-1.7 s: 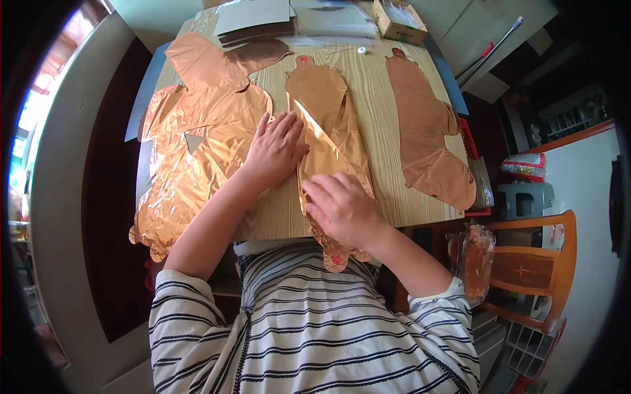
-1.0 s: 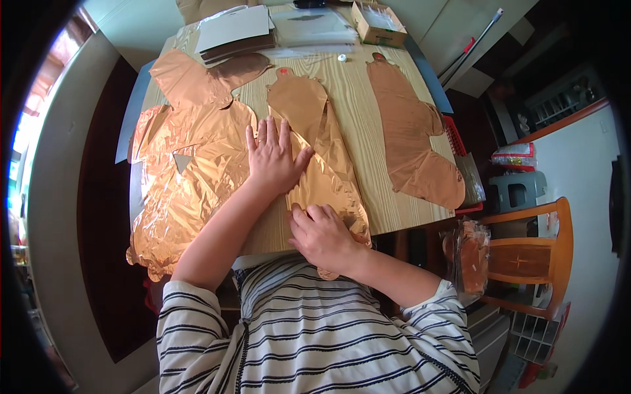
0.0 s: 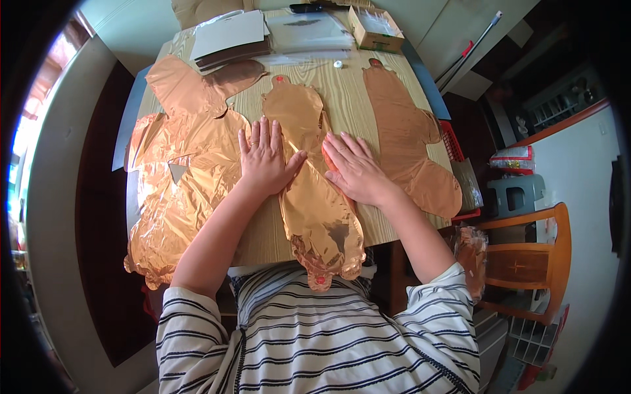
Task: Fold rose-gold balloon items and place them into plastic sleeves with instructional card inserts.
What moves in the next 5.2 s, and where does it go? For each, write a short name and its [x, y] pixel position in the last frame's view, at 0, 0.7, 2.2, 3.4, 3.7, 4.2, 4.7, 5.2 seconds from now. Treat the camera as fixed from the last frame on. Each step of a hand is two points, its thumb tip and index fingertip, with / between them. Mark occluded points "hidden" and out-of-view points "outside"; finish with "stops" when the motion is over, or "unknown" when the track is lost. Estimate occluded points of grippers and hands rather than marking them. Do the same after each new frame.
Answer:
folded rose-gold foil balloon: [312, 172] [310, 182] [309, 171] [308, 163] [311, 158] [308, 157] [309, 173] [314, 235]
FALL insert card with white back: [228, 34] [228, 34] [228, 34] [228, 34] [230, 31] [303, 52] [310, 118] [318, 186]
left hand: [302, 153]/[272, 121] [331, 138]/[327, 117] [314, 104]/[305, 90] [233, 59]/[229, 44] [230, 54]/[228, 50] [283, 78]/[290, 58] [301, 239]/[294, 207] [272, 255]/[274, 227]
right hand: [327, 174]/[328, 141] [325, 176]/[327, 145] [340, 237]/[343, 193] [337, 179]/[338, 145] [338, 176]/[338, 146] [350, 126]/[340, 114] [383, 152]/[387, 139] [364, 232]/[349, 216]

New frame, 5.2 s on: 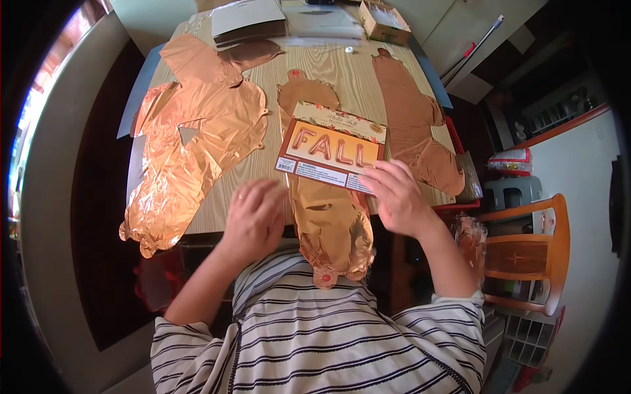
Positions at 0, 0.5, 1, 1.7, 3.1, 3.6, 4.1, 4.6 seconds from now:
folded rose-gold foil balloon: [325, 197] [326, 213] [325, 224] [317, 171] [351, 162] [355, 168] [326, 183] [323, 177]
FALL insert card with white back: [332, 148] [326, 163] [319, 174] [282, 177] [318, 188] [305, 204] [285, 171] [280, 171]
left hand: [281, 217]/[286, 187] [283, 212]/[294, 182] [286, 226]/[293, 205] [296, 228]/[291, 221] [314, 215]/[334, 193] [296, 188]/[323, 171] [256, 207]/[288, 184] [299, 223]/[301, 201]
right hand: [374, 198]/[361, 180] [356, 227]/[352, 216] [358, 214]/[354, 202] [337, 228]/[344, 206] [387, 204]/[393, 161] [384, 203]/[375, 189] [339, 230]/[338, 228] [361, 226]/[370, 218]

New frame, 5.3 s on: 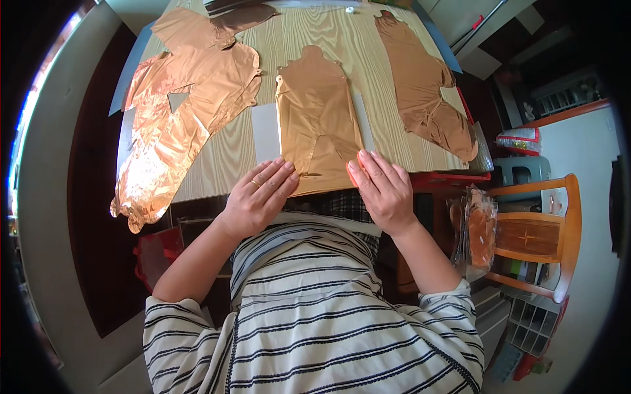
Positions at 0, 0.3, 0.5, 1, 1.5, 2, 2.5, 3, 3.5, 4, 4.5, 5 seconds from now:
folded rose-gold foil balloon: [317, 128] [320, 127] [332, 66] [316, 105] [314, 88] [318, 110] [324, 110] [326, 123] [317, 108] [320, 122] [312, 120] [308, 113]
FALL insert card with white back: [266, 133] [262, 122] [243, 19] [261, 101] [274, 99] [274, 99] [274, 99] [274, 123] [399, 92] [266, 137] [310, 196] [266, 187]
left hand: [286, 190]/[295, 174] [280, 178]/[288, 162] [276, 95]/[285, 72] [285, 175]/[299, 154] [320, 154]/[334, 126] [317, 81]/[324, 53] [329, 202]/[335, 151] [313, 189]/[329, 160] [309, 168]/[315, 136] [324, 195]/[329, 157] [298, 190]/[291, 132] [261, 158]/[261, 142]
right hand: [358, 178]/[354, 163] [374, 172]/[371, 158] [401, 109]/[397, 87] [366, 160]/[359, 137] [308, 204]/[294, 165] [307, 202]/[291, 164] [385, 176]/[394, 181] [373, 169]/[374, 183] [420, 133]/[416, 135] [377, 177]/[373, 173] [351, 186]/[342, 166] [353, 162]/[346, 148]

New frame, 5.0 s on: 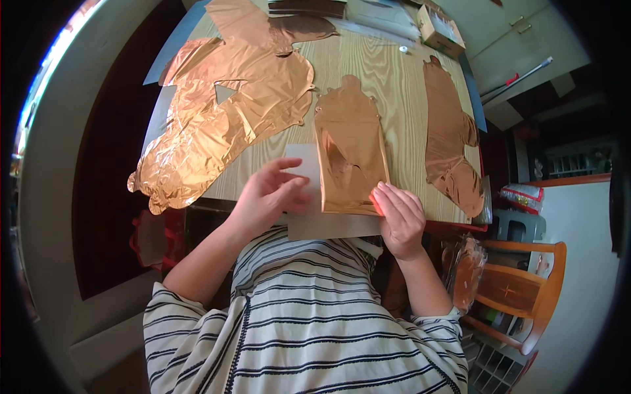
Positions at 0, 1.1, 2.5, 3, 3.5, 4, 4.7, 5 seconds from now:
folded rose-gold foil balloon: [350, 148] [354, 144] [354, 144] [352, 136] [347, 134] [345, 133] [343, 132] [345, 126]
left hand: [299, 179]/[300, 161] [334, 169]/[323, 140] [323, 159]/[305, 131] [314, 148]/[310, 109] [312, 172]/[319, 160] [303, 178]/[311, 162] [310, 180]/[313, 157] [312, 191]/[314, 156]
right hand: [378, 202]/[376, 190] [365, 204]/[355, 188] [338, 207]/[334, 176] [327, 196]/[327, 165] [323, 196]/[322, 167] [322, 202]/[316, 170] [327, 195]/[328, 165] [312, 173]/[318, 141]

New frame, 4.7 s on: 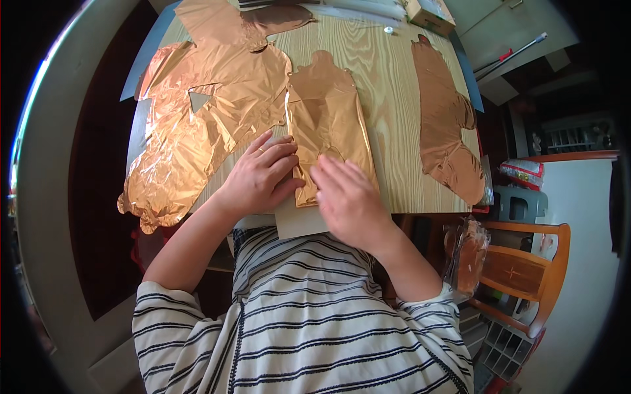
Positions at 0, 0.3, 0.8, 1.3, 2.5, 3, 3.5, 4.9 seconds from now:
left hand: [298, 182]/[298, 158] [301, 193]/[299, 157] [301, 196]/[304, 159] [298, 197]/[303, 160] [300, 196]/[303, 160] [300, 196]/[304, 159] [293, 187]/[299, 156] [293, 208]/[303, 181]
right hand: [316, 197]/[315, 165] [299, 175]/[302, 140] [336, 175]/[351, 138] [359, 197]/[383, 157] [353, 213]/[357, 192] [347, 209]/[343, 192] [309, 219]/[306, 195] [315, 219]/[309, 195]

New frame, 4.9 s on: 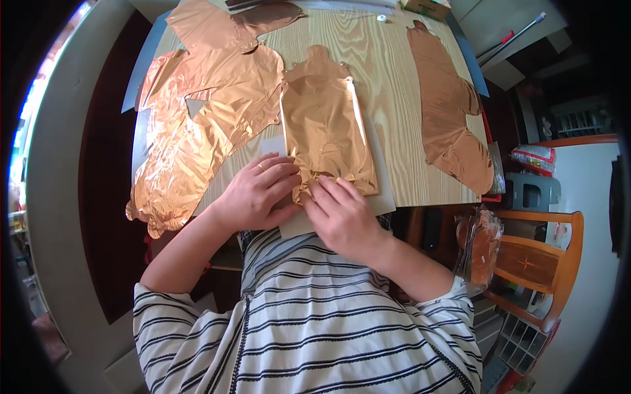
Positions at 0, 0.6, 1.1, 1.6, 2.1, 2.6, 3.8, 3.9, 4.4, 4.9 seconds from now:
left hand: [293, 206]/[301, 179] [293, 204]/[296, 181] [291, 203]/[301, 179] [298, 201]/[301, 177] [294, 196]/[302, 177] stops
right hand: [315, 217]/[308, 193] [322, 205]/[319, 188] [321, 203]/[319, 186] [320, 201]/[318, 184] [320, 204]/[316, 182] [353, 195]/[353, 177] [382, 195]/[381, 188] [383, 196]/[383, 189] [376, 199]/[377, 186] [326, 205]/[322, 183]

